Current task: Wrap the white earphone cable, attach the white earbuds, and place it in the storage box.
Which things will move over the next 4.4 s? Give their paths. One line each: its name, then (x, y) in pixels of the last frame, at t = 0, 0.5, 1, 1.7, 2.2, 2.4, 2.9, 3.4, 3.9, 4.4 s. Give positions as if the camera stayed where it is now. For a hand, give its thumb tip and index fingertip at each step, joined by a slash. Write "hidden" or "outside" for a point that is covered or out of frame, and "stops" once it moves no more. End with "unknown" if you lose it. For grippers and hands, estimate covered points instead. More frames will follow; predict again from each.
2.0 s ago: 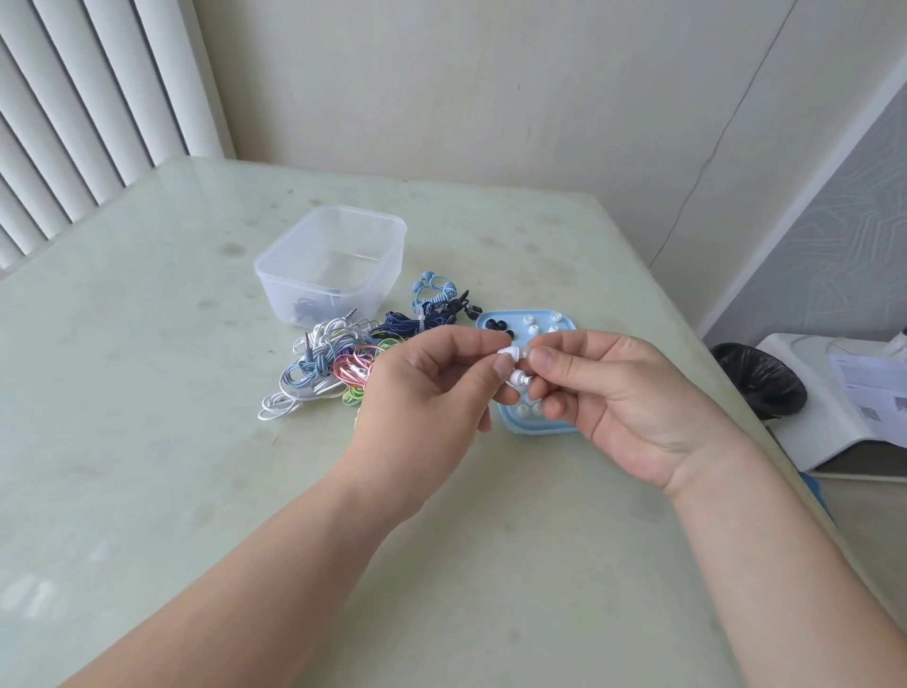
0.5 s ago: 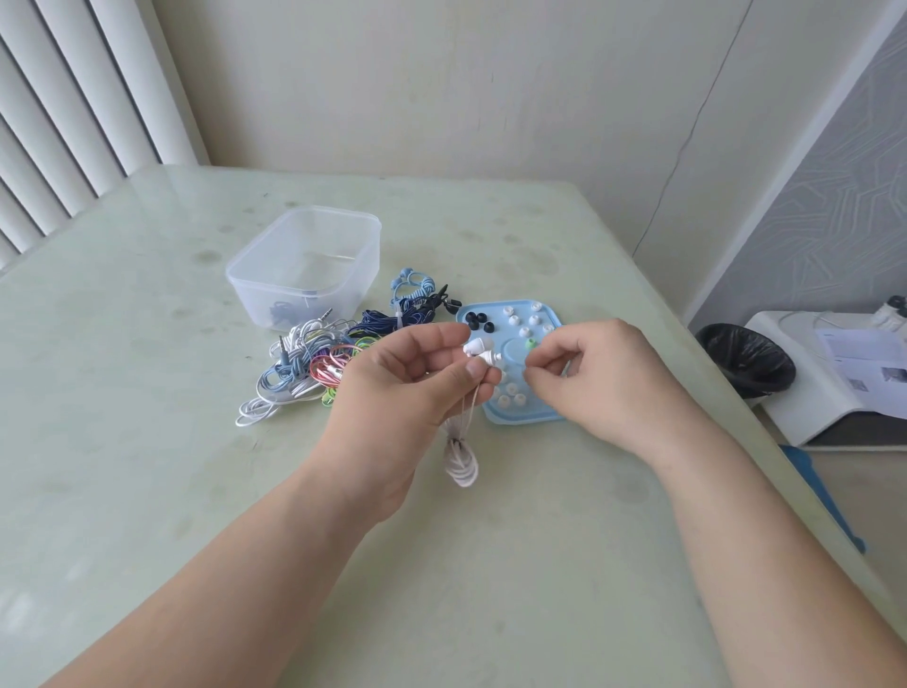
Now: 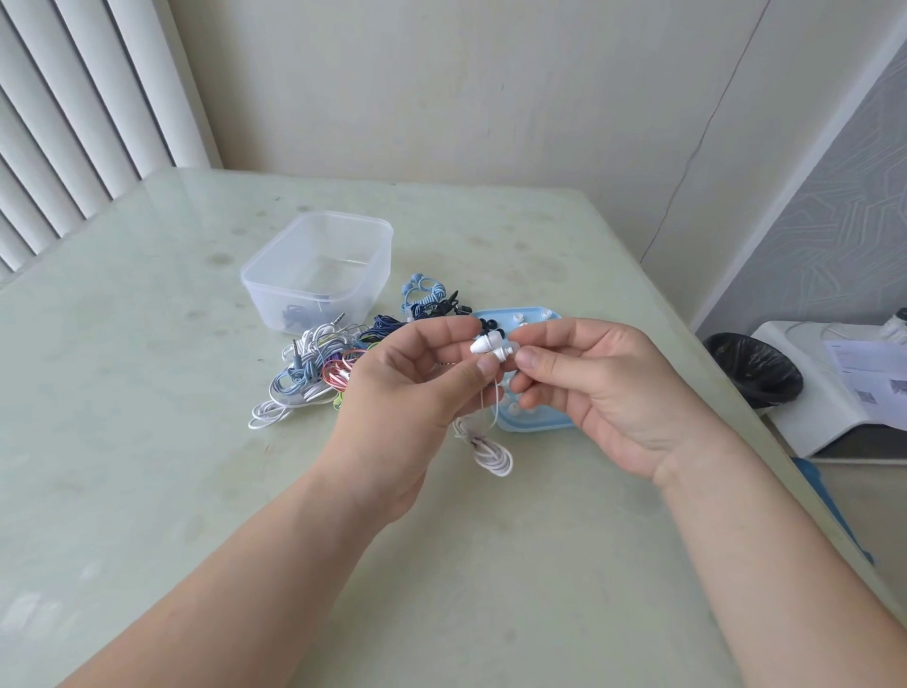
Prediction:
white earphones: (488, 411) (475, 411) (476, 410) (462, 402) (464, 403) (461, 385) (453, 362) (455, 368) (488, 328) (341, 268)
white ear tip: (495, 338) (490, 339) (482, 336) (478, 328) (478, 327) (466, 315) (455, 306) (447, 286) hidden hidden
white ear tip: (513, 349) (510, 350) (498, 351) (495, 341) (494, 340) (484, 326) (467, 316) (463, 299) hidden hidden
left hand: (487, 368)/(478, 335) (483, 367)/(474, 337) (477, 363)/(470, 337) (476, 353)/(466, 329) (476, 350)/(469, 329) (464, 340)/(455, 316) (452, 324)/(458, 306) (445, 316)/(445, 295) (479, 355)/(475, 321) (325, 259)/(327, 250)
right hand: (523, 365)/(512, 346) (518, 362)/(515, 347) (502, 361)/(501, 353) (501, 350)/(503, 341) (503, 349)/(502, 341) (497, 361)/(495, 316) (480, 376)/(474, 378) (447, 405)/(449, 392) (494, 333)/(482, 348) (417, 302)/(414, 315)

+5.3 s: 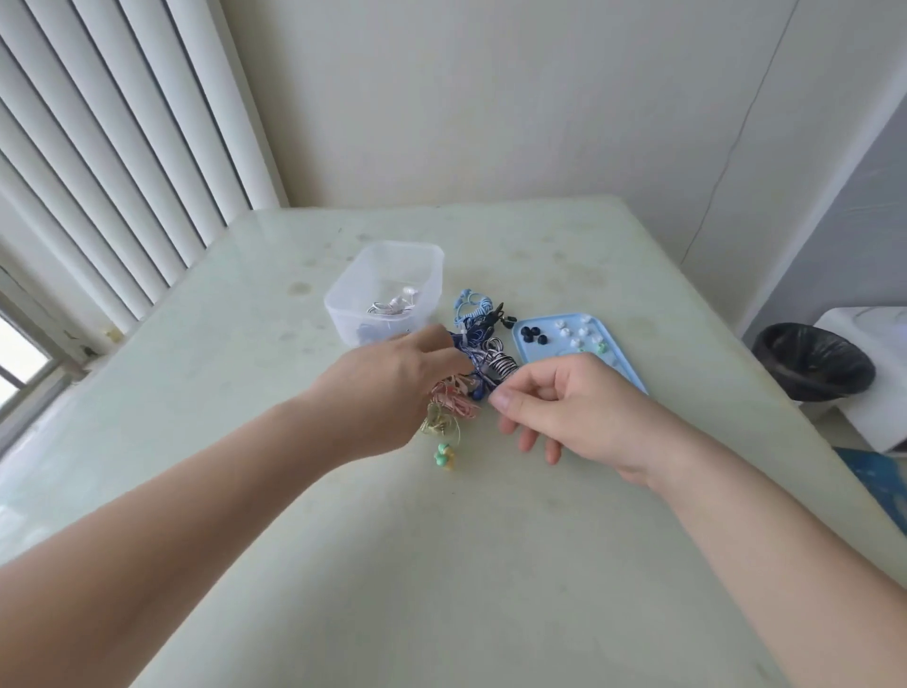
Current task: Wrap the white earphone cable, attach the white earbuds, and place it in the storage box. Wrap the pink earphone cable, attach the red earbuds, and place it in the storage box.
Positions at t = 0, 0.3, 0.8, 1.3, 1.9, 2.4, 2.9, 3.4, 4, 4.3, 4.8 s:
pink earphones with red earbuds: (453, 399) (456, 398) (444, 289) (492, 335) (516, 387) (502, 419) (503, 413) (474, 395) (487, 402) (521, 428) (520, 434)
left hand: (418, 385)/(465, 372) (426, 393)/(456, 382) (420, 292)/(450, 263) (534, 349)/(502, 315) (540, 394)/(538, 364) (532, 391)/(533, 390) (546, 421)/(564, 408) (501, 365)/(501, 366) (521, 379)/(524, 372) (533, 389)/(535, 387) (518, 391)/(523, 389)
right hand: (499, 398)/(498, 411) (520, 446)/(521, 461) (520, 424)/(531, 367) (554, 373)/(533, 392) (568, 402)/(556, 381) (550, 417)/(548, 389) (556, 412)/(554, 404) (594, 413)/(547, 393) (564, 400)/(554, 386) (547, 422)/(551, 406) (600, 369)/(598, 363)

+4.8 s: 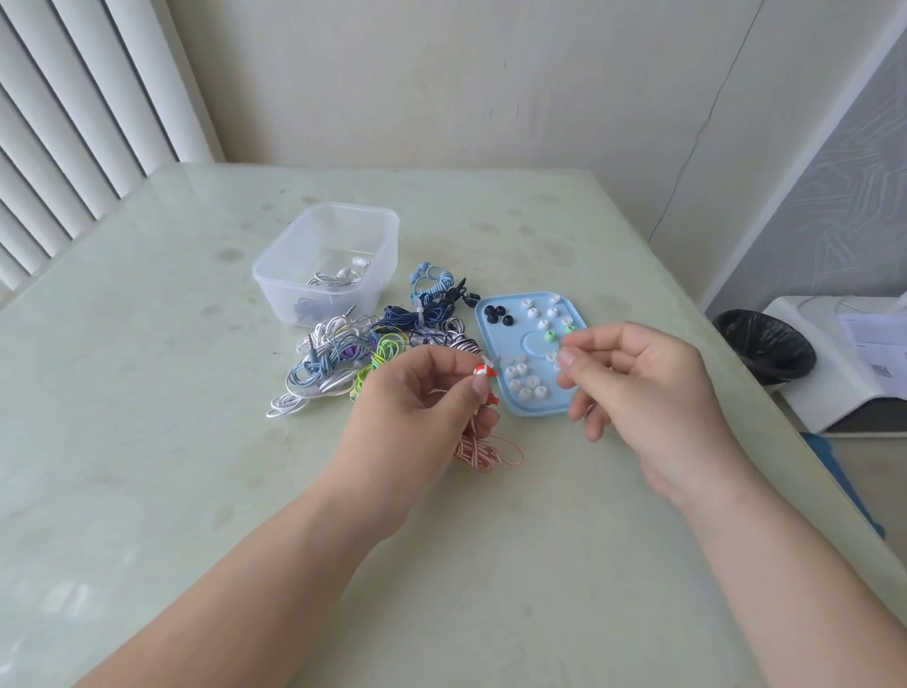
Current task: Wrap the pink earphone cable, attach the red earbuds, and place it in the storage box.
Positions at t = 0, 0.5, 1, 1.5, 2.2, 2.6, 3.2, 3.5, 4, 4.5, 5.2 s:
white ear tip: hidden (538, 391) (519, 365) (512, 366) (506, 366) (500, 364) (506, 368) (503, 370) (490, 366) (462, 367) hidden
white ear tip: hidden hidden hidden hidden hidden hidden hidden hidden hidden (521, 389) (525, 354)
left hand: (477, 380)/(483, 378) (482, 386)/(485, 373) (494, 382)/(500, 369) (496, 381)/(499, 369) (495, 379)/(497, 377) (495, 377)/(492, 376) (496, 380)/(496, 376) (497, 382)/(497, 376) (501, 394)/(489, 373) (477, 392)/(482, 351) (467, 381)/(483, 359)
right hand: (570, 356)/(568, 349) (544, 392)/(546, 398) (532, 373)/(518, 367) (520, 382)/(511, 369) (513, 382)/(508, 368) (518, 374)/(499, 367) (513, 384)/(508, 376) (514, 384)/(508, 377) (528, 391)/(500, 366) (530, 398)/(523, 390) (524, 360)/(519, 357)

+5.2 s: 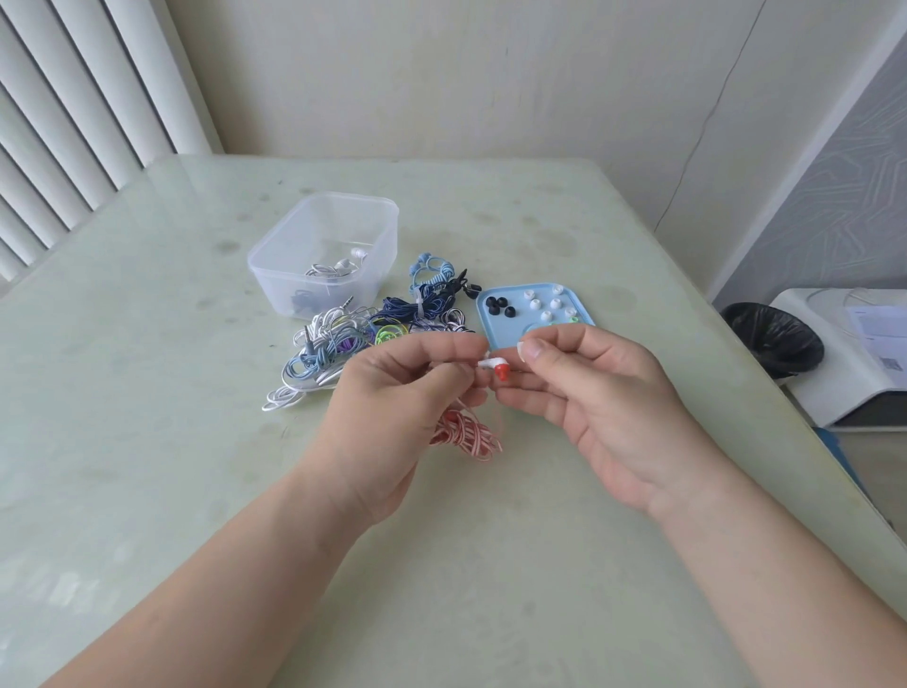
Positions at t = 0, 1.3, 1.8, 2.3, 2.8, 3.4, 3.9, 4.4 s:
pink earphones with red earbuds: (468, 424) (477, 437) (474, 438) (475, 436) (475, 438) (478, 443) (474, 440) (468, 437)
white ear tip: (527, 345) (513, 351) (501, 357) (502, 353) (507, 359) (509, 367) (498, 357) (478, 347)
left hand: (467, 374)/(484, 350) (501, 383)/(492, 359) (500, 383)/(489, 369) (501, 385)/(490, 371) (507, 389)/(499, 373) (508, 393)/(500, 383) (499, 385)/(489, 373) (485, 364)/(490, 340)
right hand: (526, 351)/(521, 349) (524, 360)/(510, 357) (514, 364)/(501, 355) (517, 361)/(501, 349) (517, 376)/(510, 366) (514, 378)/(510, 376) (510, 379)/(503, 359) (523, 377)/(508, 338)

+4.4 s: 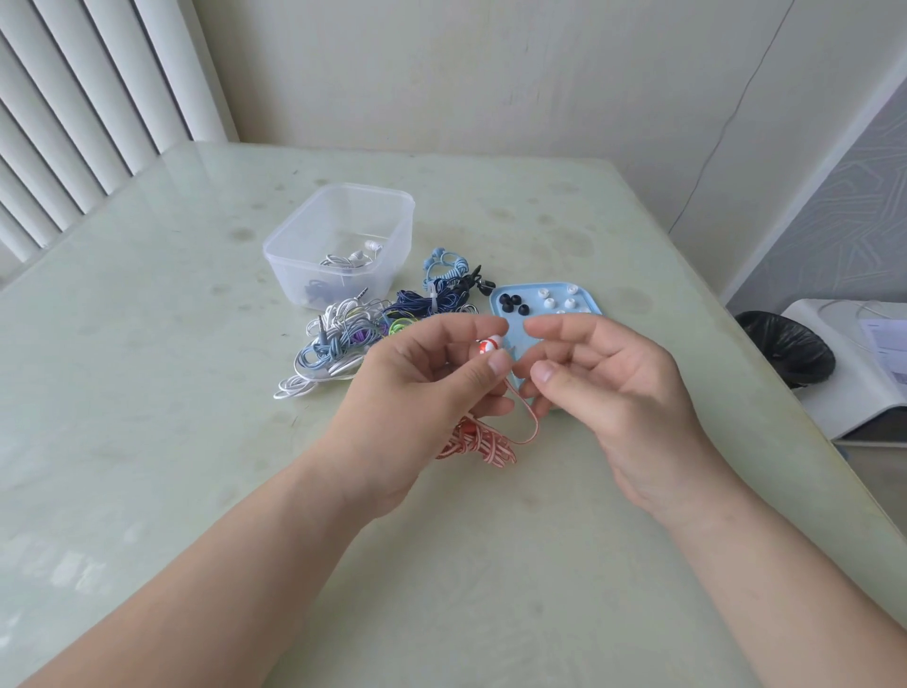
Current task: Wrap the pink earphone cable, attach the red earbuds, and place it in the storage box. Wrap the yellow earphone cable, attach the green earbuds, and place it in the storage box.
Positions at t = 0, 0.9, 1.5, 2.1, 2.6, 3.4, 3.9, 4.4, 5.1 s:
pink earphones with red earbuds: (482, 433) (520, 352) (380, 226) (383, 229) (361, 245) stops
yellow earphones with green earbuds: hidden hidden (393, 409) (393, 409) (390, 415) (427, 356) (453, 345) (475, 372) (448, 388)
left hand: (501, 360)/(507, 336) (493, 357)/(497, 341) (394, 253)/(393, 215) (369, 231)/(379, 214) (374, 410)/(411, 389) (445, 396)/(466, 318) (483, 356)/(498, 325) (480, 355)/(487, 327) (449, 336)/(469, 316)
right hand: (540, 374)/(525, 335) (525, 361)/(515, 343) (411, 235)/(415, 232) (454, 247)/(446, 250) (435, 359)/(428, 371) (467, 406)/(445, 347) (493, 351)/(485, 343) (504, 366)/(489, 342) (501, 348)/(469, 348)

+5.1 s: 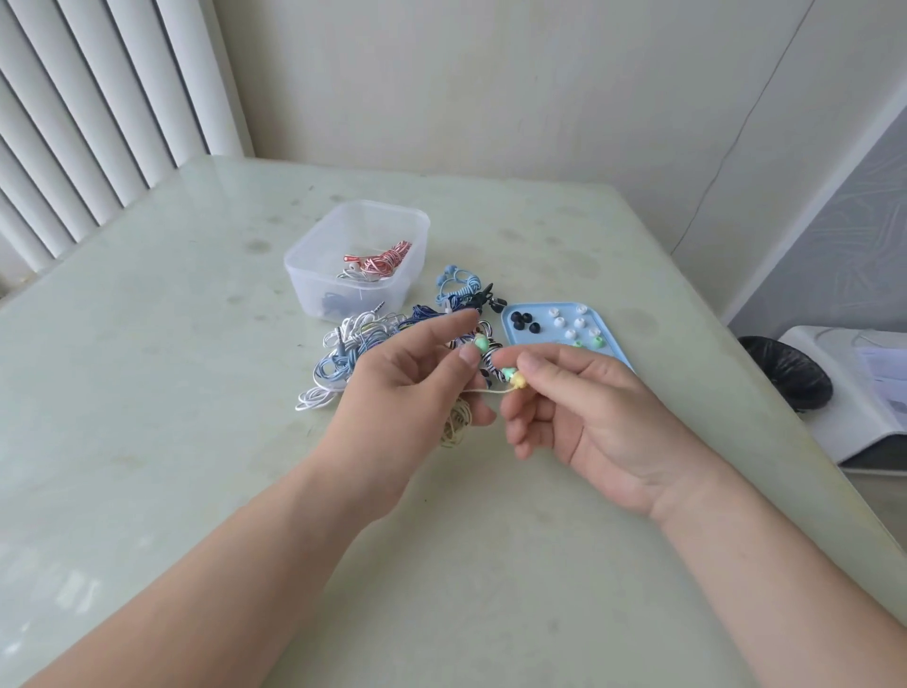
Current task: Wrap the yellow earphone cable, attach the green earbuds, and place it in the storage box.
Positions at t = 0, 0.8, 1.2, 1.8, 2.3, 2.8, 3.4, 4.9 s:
yellow earphones with green earbuds: (468, 401) (475, 405) (479, 424) (483, 440) (484, 440) (545, 441) (535, 438) (513, 431)
green ear tip: hidden hidden hidden hidden hidden (630, 392) (621, 396) (544, 363)
left hand: (469, 350)/(489, 331) (486, 350)/(479, 353) (495, 371)/(492, 370) (495, 385)/(506, 379) (494, 384)/(505, 379) (552, 388)/(560, 380) (539, 386)/(548, 375) (520, 377)/(527, 372)
right hand: (522, 363)/(489, 362) (516, 380)/(511, 382) (522, 351)/(527, 380) (565, 381)/(565, 393) (571, 380)/(569, 386) (646, 368)/(634, 375) (629, 394)/(634, 402) (549, 384)/(545, 359)

